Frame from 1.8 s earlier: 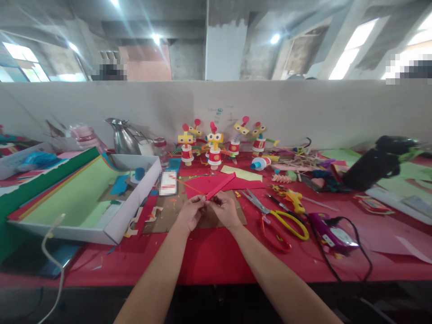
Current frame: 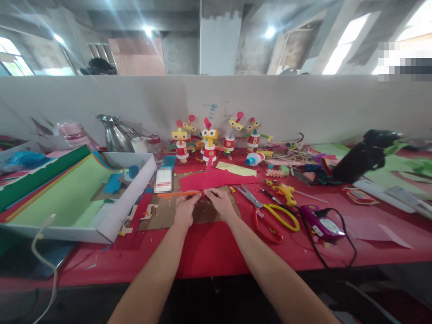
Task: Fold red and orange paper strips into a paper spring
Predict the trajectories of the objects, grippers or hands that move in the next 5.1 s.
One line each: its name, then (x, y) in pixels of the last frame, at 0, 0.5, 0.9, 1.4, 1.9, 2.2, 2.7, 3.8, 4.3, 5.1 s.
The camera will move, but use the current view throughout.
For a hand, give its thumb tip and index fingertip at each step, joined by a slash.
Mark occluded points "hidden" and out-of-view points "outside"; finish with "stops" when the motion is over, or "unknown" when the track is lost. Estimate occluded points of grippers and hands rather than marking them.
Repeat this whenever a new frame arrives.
right hand: (206, 190)/(203, 196) (205, 192)/(205, 194) (205, 195)/(204, 194) (202, 198)/(200, 195) (204, 195)/(202, 195) (205, 193)/(203, 195) (205, 193)/(203, 195) (200, 198)/(199, 190) (203, 194)/(205, 194) (203, 192)/(205, 193)

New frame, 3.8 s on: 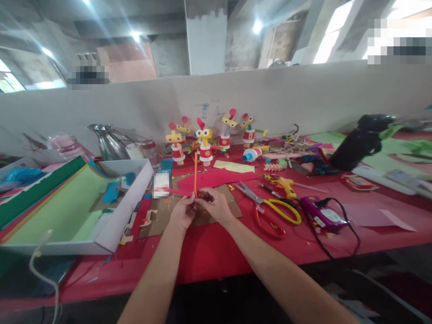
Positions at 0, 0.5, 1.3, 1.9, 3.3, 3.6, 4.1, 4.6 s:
right hand: (197, 200)/(197, 192) (200, 196)/(203, 196) (200, 194)/(203, 194) (200, 194)/(202, 194) (202, 194)/(204, 193) stops

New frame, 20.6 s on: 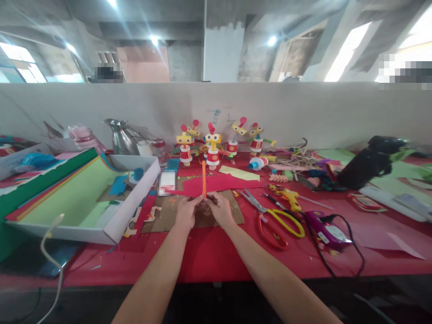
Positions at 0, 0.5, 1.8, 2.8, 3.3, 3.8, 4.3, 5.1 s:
left hand: (206, 196)/(201, 195) (206, 198)/(204, 197) (210, 201)/(209, 200) (204, 196)/(202, 198) (205, 197)/(204, 198) (207, 198)/(206, 196) (207, 199)/(202, 197) (204, 196)/(199, 194)
right hand: (205, 198)/(204, 198) (206, 197)/(207, 200) (211, 193)/(214, 201) (205, 197)/(204, 198) (207, 196)/(206, 196) (208, 195)/(209, 198) (207, 196)/(208, 198) (205, 199)/(204, 197)

